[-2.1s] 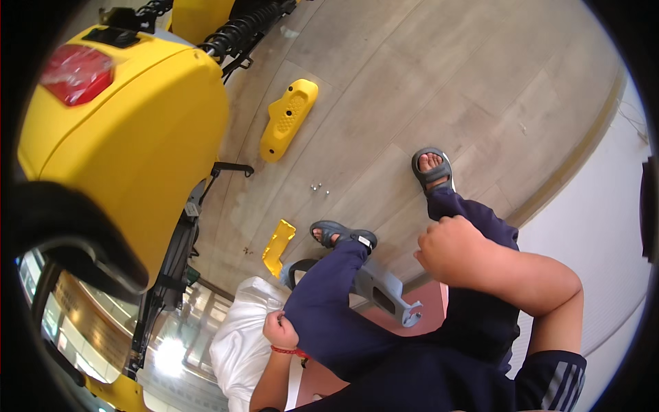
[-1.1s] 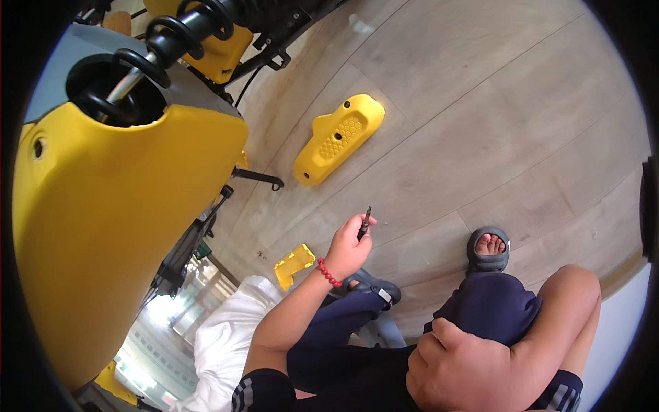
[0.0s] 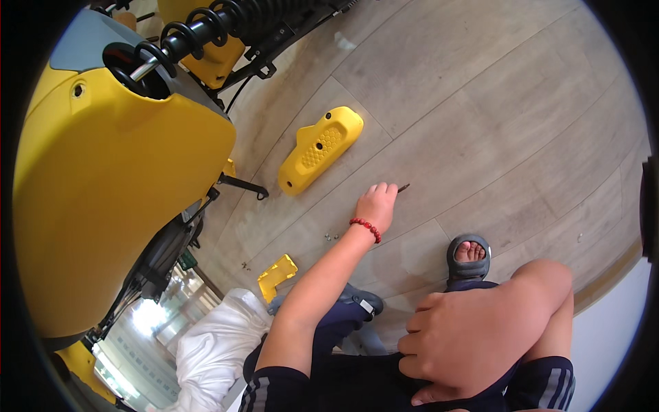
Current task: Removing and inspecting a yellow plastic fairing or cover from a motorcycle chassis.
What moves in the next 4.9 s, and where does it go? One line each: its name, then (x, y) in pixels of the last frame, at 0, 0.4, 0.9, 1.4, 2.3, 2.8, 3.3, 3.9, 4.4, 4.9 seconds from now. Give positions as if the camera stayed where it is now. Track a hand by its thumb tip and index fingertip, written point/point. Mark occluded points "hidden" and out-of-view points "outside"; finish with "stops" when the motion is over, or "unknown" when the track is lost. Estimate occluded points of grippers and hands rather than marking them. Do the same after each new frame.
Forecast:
yellow plastic cover with honeycomb pattern: (320, 149) (320, 149) (320, 149) (320, 149) (357, 112) (380, 94) (381, 104) (383, 108) stops
black ratchet wrench: (399, 190) (391, 194) (381, 201) stops
left hand: (391, 200)/(391, 193) (384, 204)/(383, 189) (295, 184)/(299, 184) (276, 190)/(270, 192) (301, 152)/(290, 146) (312, 126)/(281, 107) (314, 136)/(282, 115) (318, 140)/(291, 120) (326, 140)/(296, 121) (333, 142)/(301, 121)
right hand: (415, 395)/(434, 360) (415, 393)/(426, 355) (423, 379)/(432, 343) (372, 126)/(374, 103) (392, 70)/(389, 59) (450, 61)/(438, 52) (451, 74)/(437, 64) (449, 77)/(436, 67) stops

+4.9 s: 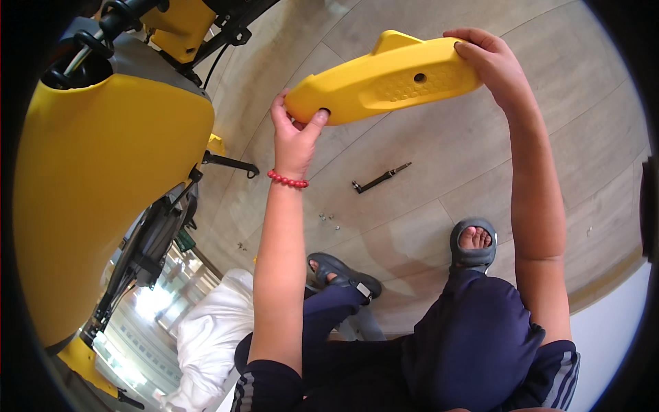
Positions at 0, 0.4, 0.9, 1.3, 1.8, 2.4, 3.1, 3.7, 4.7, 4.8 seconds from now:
yellow plastic cover with honeycomb pattern: (385, 79) (385, 83) (378, 86) (362, 67) (307, 10) outside outside outside (385, 75) (387, 74)
left hand: (324, 114)/(289, 92) (309, 113)/(288, 92) (305, 115)/(283, 92) (303, 99)/(257, 80) (263, 53)/(229, 42) (246, 50)/(228, 44) (237, 51)/(216, 51) (227, 57)/(207, 54) unknown
right hand: (461, 46)/(446, 35) (455, 44)/(444, 39) (459, 50)/(448, 45) (456, 44)/(442, 27) outside outside outside outside (447, 42)/(433, 26) (448, 42)/(436, 27)

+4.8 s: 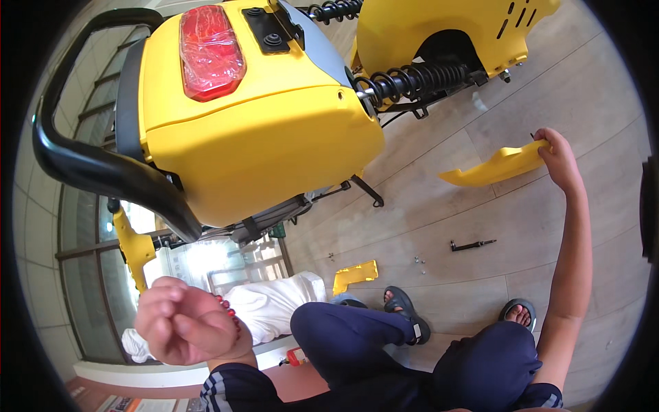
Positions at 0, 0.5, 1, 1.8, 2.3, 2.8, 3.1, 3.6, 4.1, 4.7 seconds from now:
yellow plastic cover with honeycomb pattern: (498, 166) (493, 133) (472, 97) (460, 87) (458, 106) (497, 147) (521, 156) (524, 155) (517, 166) (507, 172)
black bolt: hidden hidden hidden (476, 187) (476, 187) (476, 187) (476, 187) (476, 187) (461, 194) (436, 209)
left hand: (177, 326)/(167, 322) (401, 194)/(408, 170) (405, 136)/(371, 110) (405, 120)/(374, 107) (411, 132)/(381, 116) (414, 157)/(399, 139) (421, 156)/(412, 139) (469, 191)/(466, 176) (458, 195)/(457, 189) (430, 207)/(432, 198)
right hand: (543, 152)/(538, 137) (543, 114)/(535, 98) (531, 81)/(518, 68) (519, 66)/(507, 52) (532, 83)/(522, 64) (551, 137)/(548, 123) (567, 158)/(564, 143) (576, 163)/(576, 150) (569, 174)/(569, 163) (557, 180)/(556, 170)

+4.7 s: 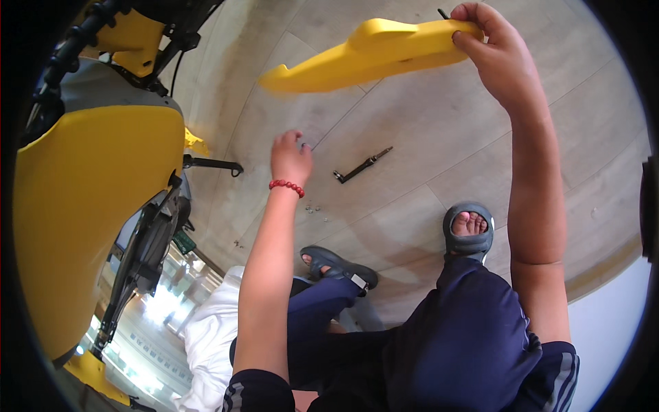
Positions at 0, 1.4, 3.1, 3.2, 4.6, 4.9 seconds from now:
yellow plastic cover with honeycomb pattern: (376, 54) (416, 41) outside outside outside outside
left hand: (300, 144)/(296, 133) (382, 107)/(389, 103) (179, 47)/(201, 26) (179, 48)/(200, 27) (173, 54)/(197, 36) (170, 54)/(197, 38)
right hand: (464, 41)/(457, 28) (499, 78)/(494, 54) unknown

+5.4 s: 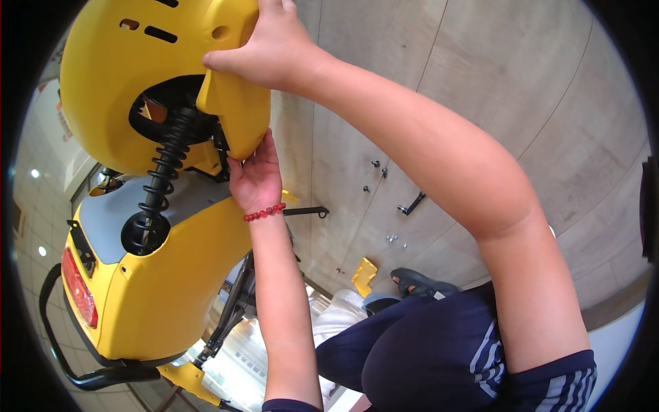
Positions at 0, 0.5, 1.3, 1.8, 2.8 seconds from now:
yellow plastic cover with honeycomb pattern: (239, 91) (255, 91) (239, 85) (250, 89) (419, 52)
left hand: (224, 155)/(243, 133) (230, 162)/(244, 142) (224, 159)/(241, 137) (228, 164)/(246, 144) (225, 350)/(210, 347)
right hand: (217, 53)/outside (239, 63)/outside unknown

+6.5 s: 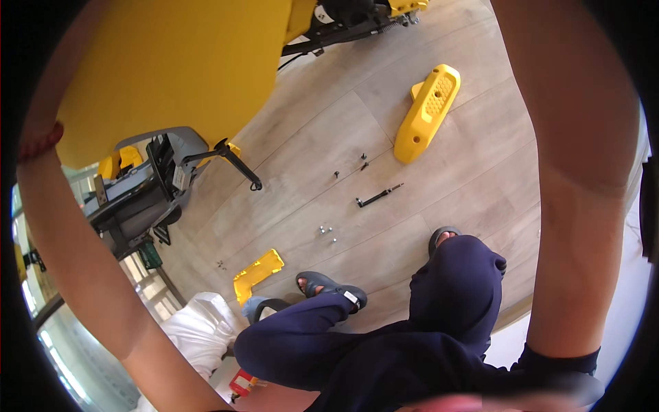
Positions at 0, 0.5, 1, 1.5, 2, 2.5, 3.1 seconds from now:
yellow electric scooter: hidden hidden (126, 68) (119, 75) (113, 78) stops

